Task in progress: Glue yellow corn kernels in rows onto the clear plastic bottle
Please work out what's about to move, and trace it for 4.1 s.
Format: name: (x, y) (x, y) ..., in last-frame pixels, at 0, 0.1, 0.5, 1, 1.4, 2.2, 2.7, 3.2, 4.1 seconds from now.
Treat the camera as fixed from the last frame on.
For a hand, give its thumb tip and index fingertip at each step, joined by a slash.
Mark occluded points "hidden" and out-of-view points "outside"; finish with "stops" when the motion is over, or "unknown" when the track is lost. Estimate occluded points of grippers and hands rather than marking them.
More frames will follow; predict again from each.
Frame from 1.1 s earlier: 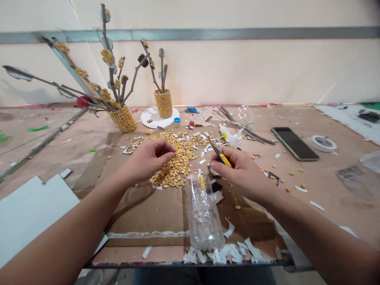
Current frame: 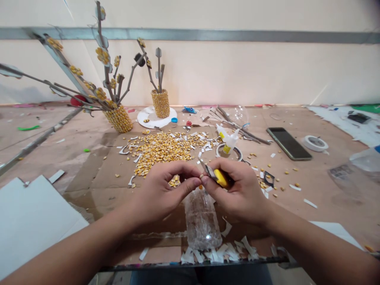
yellow utility knife: (218, 177) (219, 176) (220, 180) (215, 181) (215, 185) (219, 184) (221, 179) (217, 185) (217, 177)
left hand: (203, 180)/(201, 186) (202, 180)/(200, 186) (207, 178)/(201, 182) (201, 175)/(194, 184) (208, 185)/(193, 192) (198, 182)/(196, 186) (198, 176)/(201, 177) (195, 192)/(198, 175) (196, 191)/(200, 180)
right hand: (202, 181)/(205, 183) (201, 180)/(203, 176) (207, 181)/(202, 180) (197, 191)/(217, 188) (195, 201)/(214, 193) (215, 185)/(203, 181) (214, 183)/(199, 177) (207, 193)/(215, 200) (205, 190)/(211, 192)

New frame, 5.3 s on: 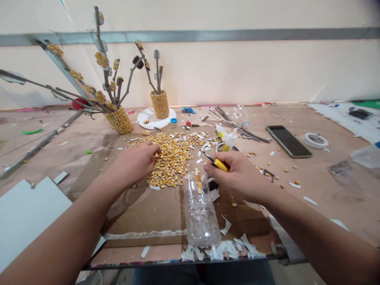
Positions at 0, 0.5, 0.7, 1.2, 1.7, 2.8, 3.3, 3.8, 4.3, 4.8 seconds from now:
yellow utility knife: (219, 164) (217, 166) (217, 166) (217, 166) (218, 166) (217, 166) (216, 167) (212, 177) stops
left hand: (155, 157)/(158, 159) (155, 160)/(157, 165) (154, 163)/(158, 164) (158, 172)/(160, 176) (156, 170)/(161, 174) (166, 167)/(157, 176) (187, 164)/(183, 172) (195, 170)/(190, 178) stops
right hand: (203, 167)/(218, 175) (200, 169)/(215, 178) (202, 170)/(216, 178) (202, 168)/(217, 177) (203, 169)/(217, 177) (202, 169)/(216, 178) (201, 170)/(211, 177) (196, 184)/(208, 182) (194, 186)/(208, 184) (196, 187)/(209, 184)

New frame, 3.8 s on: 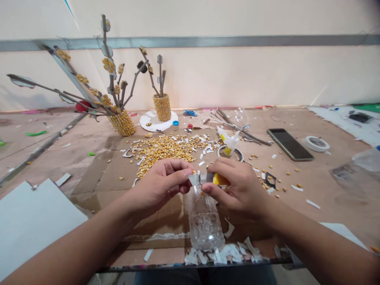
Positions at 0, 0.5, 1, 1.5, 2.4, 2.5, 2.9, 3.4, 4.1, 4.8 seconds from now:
yellow utility knife: (216, 179) (215, 181) (216, 181) (216, 183) (224, 187) (225, 184) (225, 187) (223, 182) (220, 188) (221, 179)
yellow corn kernel: (194, 172) (195, 173) (195, 174) (197, 176) (201, 182) (202, 182) (203, 181) hidden hidden (207, 199)
left hand: (200, 172)/(194, 180) (198, 174)/(194, 182) (198, 174)/(192, 182) (201, 175)/(194, 185) (206, 181)/(199, 188) (206, 183)/(201, 188) (205, 181)/(202, 187) (199, 178)/(201, 180) (199, 200)/(203, 180) (201, 200)/(204, 180)
right hand: (200, 186)/(211, 185) (199, 188)/(211, 187) (201, 189)/(212, 186) (201, 190)/(212, 190) (214, 188)/(200, 184) (216, 186)/(204, 185) (215, 188)/(206, 187) (214, 183)/(204, 181) (212, 200)/(220, 206) (210, 195)/(212, 194)

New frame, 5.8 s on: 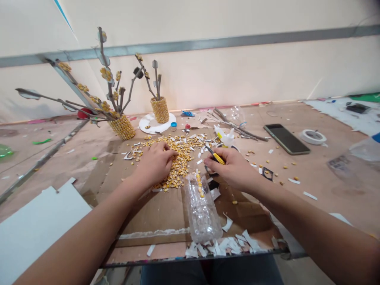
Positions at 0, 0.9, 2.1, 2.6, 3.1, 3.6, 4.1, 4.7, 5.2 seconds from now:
yellow utility knife: (217, 158) (217, 159) (214, 178) (213, 173) (212, 177) (212, 178) (214, 168) (221, 191) (219, 187)
yellow corn kernel: hidden hidden (197, 167) (192, 167) (195, 172) (195, 172) (190, 185) hidden hidden
left hand: (171, 157)/(177, 156) (175, 163)/(176, 164) (197, 169)/(197, 167) (195, 168)/(192, 171) (197, 171)/(194, 176) (197, 172)/(194, 178) (192, 182)/(186, 191) (202, 178)/(199, 183) (191, 188)/(194, 174)
right hand: (203, 161)/(209, 168) (202, 162)/(210, 170) (207, 179)/(194, 173) (196, 178)/(218, 180) (194, 185)/(213, 183) (194, 187)/(212, 182) (200, 168)/(220, 179) (205, 183)/(197, 183) (207, 198)/(222, 203)

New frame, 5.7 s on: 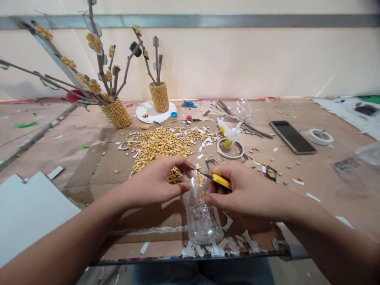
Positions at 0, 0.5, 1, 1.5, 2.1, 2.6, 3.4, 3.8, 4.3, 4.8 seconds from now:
yellow utility knife: (219, 180) (218, 174) (230, 146) (231, 147) (226, 151) (225, 153) (217, 186) (218, 190) (215, 176) (214, 178)
yellow corn kernel: hidden hidden hidden hidden hidden hidden hidden (198, 182) (194, 170) (196, 172)
left hand: (192, 185)/(195, 175) (192, 185)/(199, 177) (158, 143)/(158, 146) (140, 160)/(142, 161) (140, 158)/(143, 157) (145, 158)/(145, 161) (206, 181)/(201, 180) (208, 178)/(198, 180) (200, 172)/(193, 175) (206, 172)/(193, 180)
right hand: (208, 199)/(214, 199) (205, 196)/(213, 190) (207, 149)/(220, 160) (207, 147)/(222, 164) (206, 153)/(220, 167) (206, 154)/(219, 168) (210, 182)/(194, 177) (212, 182)/(196, 179) (200, 187)/(216, 182) (197, 190)/(216, 184)

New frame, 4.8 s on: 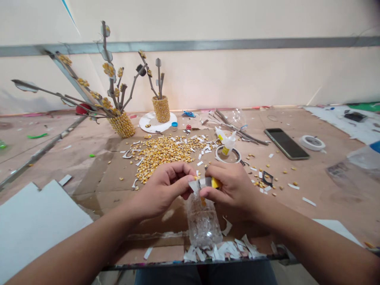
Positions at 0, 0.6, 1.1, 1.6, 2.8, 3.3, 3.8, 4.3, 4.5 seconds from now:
yellow utility knife: (213, 183) (228, 147) (221, 178) (223, 194) (219, 187) (219, 185) (222, 157) (217, 170) (217, 170)
yellow corn kernel: (197, 177) (192, 183) (199, 177) hidden (207, 209) stops
left hand: (204, 177)/(194, 184) (198, 183)/(188, 191) (202, 178)/(195, 184) (195, 187)/(195, 171) (198, 194)/(199, 180) (198, 195)/(200, 180) (179, 160)/(179, 160) (193, 199)/(198, 179) (193, 199)/(199, 178)
right hand: (197, 193)/(216, 188) (213, 146)/(228, 162) (199, 182)/(203, 184) (216, 208)/(223, 211) (209, 208)/(218, 205) (206, 207)/(215, 204) (214, 160)/(217, 161) (237, 134)/(244, 128) (222, 150)/(233, 138)

